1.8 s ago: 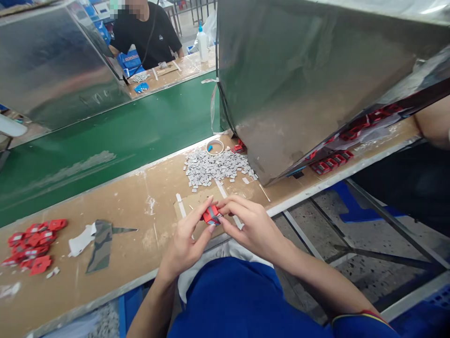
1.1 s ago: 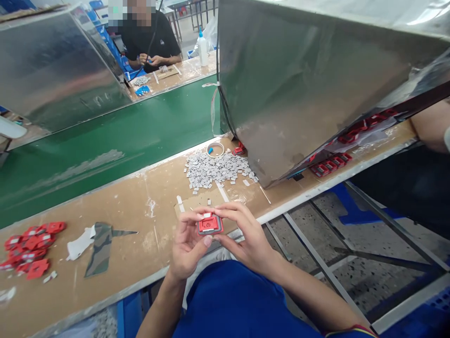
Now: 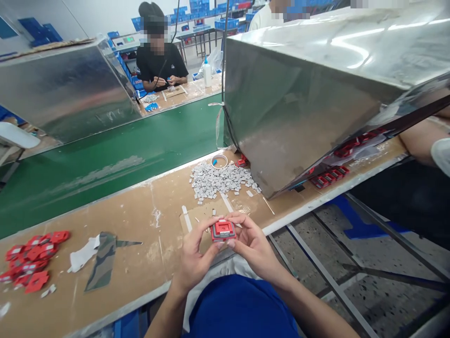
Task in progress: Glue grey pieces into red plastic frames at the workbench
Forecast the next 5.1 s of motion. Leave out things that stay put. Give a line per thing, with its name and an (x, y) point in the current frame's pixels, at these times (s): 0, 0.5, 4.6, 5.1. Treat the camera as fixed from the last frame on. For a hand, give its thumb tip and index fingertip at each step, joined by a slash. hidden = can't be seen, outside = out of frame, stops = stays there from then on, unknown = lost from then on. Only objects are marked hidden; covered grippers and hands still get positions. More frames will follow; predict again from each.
red plastic frame: (223, 230) (244, 236) hidden hidden
left hand: (220, 240)/(218, 220) (239, 244)/(248, 229) (177, 229)/(181, 231) unknown
right hand: (228, 240)/(227, 224) (254, 240)/(254, 246) unknown

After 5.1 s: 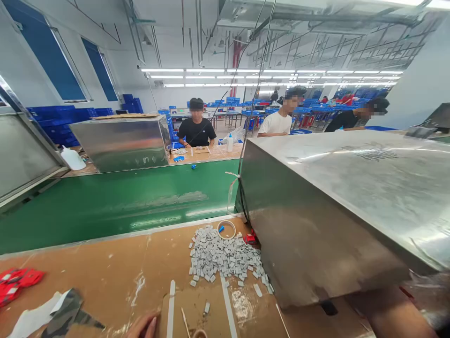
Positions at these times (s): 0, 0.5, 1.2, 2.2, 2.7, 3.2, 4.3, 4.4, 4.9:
red plastic frame: hidden outside (178, 261) (171, 329) outside outside outside outside outside
red plastic frame: hidden outside (180, 259) (173, 282) stops
red plastic frame: hidden outside (178, 257) (179, 264) stops
red plastic frame: hidden outside (178, 254) (175, 240) stops
thin wooden glue stick: outside outside outside outside outside (203, 334) outside outside outside

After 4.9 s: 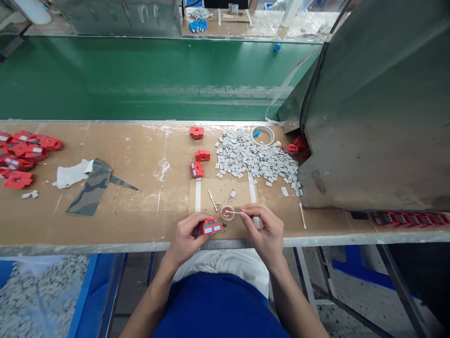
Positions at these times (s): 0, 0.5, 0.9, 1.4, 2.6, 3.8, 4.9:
red plastic frame: (210, 226) (206, 227) (202, 236) (204, 235) (207, 235) (215, 245) (228, 235)
small grey plastic piece: hidden hidden (238, 171) (241, 186) (214, 230) hidden hidden
left hand: (211, 230)/(214, 224) (210, 233)/(212, 220) (204, 243)/(208, 222) (206, 242)/(209, 223) (211, 239)/(212, 228) (210, 252)/(215, 241) (224, 249)/(226, 225)
right hand: (242, 214)/(240, 219) (241, 178)/(234, 180) (243, 173)/(235, 173) (241, 186)/(235, 189) (218, 237)/(211, 242) (218, 256)/(212, 236) (230, 245)/(230, 226)

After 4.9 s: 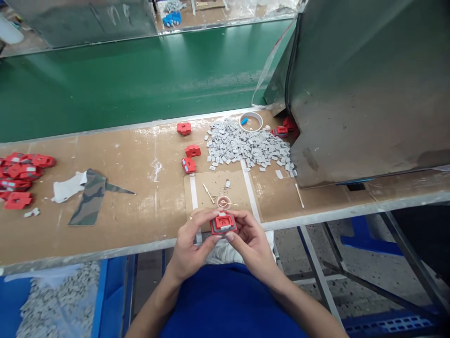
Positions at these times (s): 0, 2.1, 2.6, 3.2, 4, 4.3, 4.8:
red plastic frame: (223, 223) (377, 219) hidden hidden hidden hidden hidden
red plastic frame: (188, 165) (188, 165) (188, 164) (181, 194) (192, 213) (197, 205) (201, 216)
right hand: (225, 233)/(224, 215) (390, 222)/(379, 231) (436, 179)/(444, 176) (299, 210)/(296, 207) (232, 201)/(226, 202) (237, 196)/(235, 197) (241, 194)/(241, 198)

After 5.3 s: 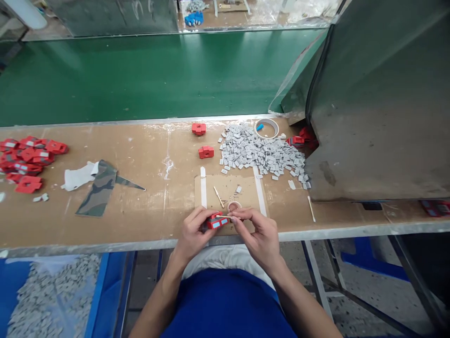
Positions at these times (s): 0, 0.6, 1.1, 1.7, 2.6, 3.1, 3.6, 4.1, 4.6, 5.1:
red plastic frame: (217, 221) (217, 221) (216, 220) (206, 217) (211, 228) (211, 235) (213, 237) (214, 233) (218, 241) (218, 248)
thin wooden glue stick: (225, 217) (225, 216) (243, 207) stops
small grey plastic piece: hidden hidden hidden hidden (252, 179) (224, 233) (219, 232) (219, 232) (224, 243) (223, 246)
left hand: (217, 223)/(220, 216) (218, 222)/(221, 216) (216, 222)/(219, 215) (211, 221)/(210, 214) (214, 233)/(213, 212) (212, 239)/(214, 224) (217, 242)/(218, 226) (215, 235)/(218, 224) (221, 244)/(226, 232) (219, 248)/(227, 241)
right hand: (233, 217)/(232, 221) (231, 217)/(230, 220) (249, 209)/(246, 211) (249, 167)/(244, 167) (258, 181)/(251, 181) (224, 233)/(221, 234) (221, 232)/(225, 243) (224, 234)/(218, 240) (224, 239)/(224, 247) (223, 244)/(228, 250)

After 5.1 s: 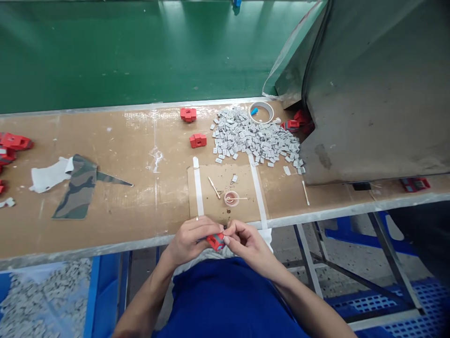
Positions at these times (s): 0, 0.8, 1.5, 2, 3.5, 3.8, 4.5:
red plastic frame: (217, 241) (235, 229) (248, 274) (239, 299) hidden hidden hidden
red plastic frame: (198, 141) (198, 141) (198, 141) (198, 141) (169, 185) (186, 191) (194, 205)
small grey plastic piece: (221, 238) (237, 229) (252, 275) (241, 296) hidden hidden hidden
left hand: (217, 240)/(226, 233) (223, 236)/(229, 233) (234, 282)/(243, 280) (234, 303)/(243, 290) (178, 186)/(166, 178) (190, 196)/(187, 183) (199, 206)/(196, 202)
right hand: (222, 236)/(226, 242) (235, 239)/(232, 220) (249, 284)/(250, 269) (251, 314)/(244, 289) unknown

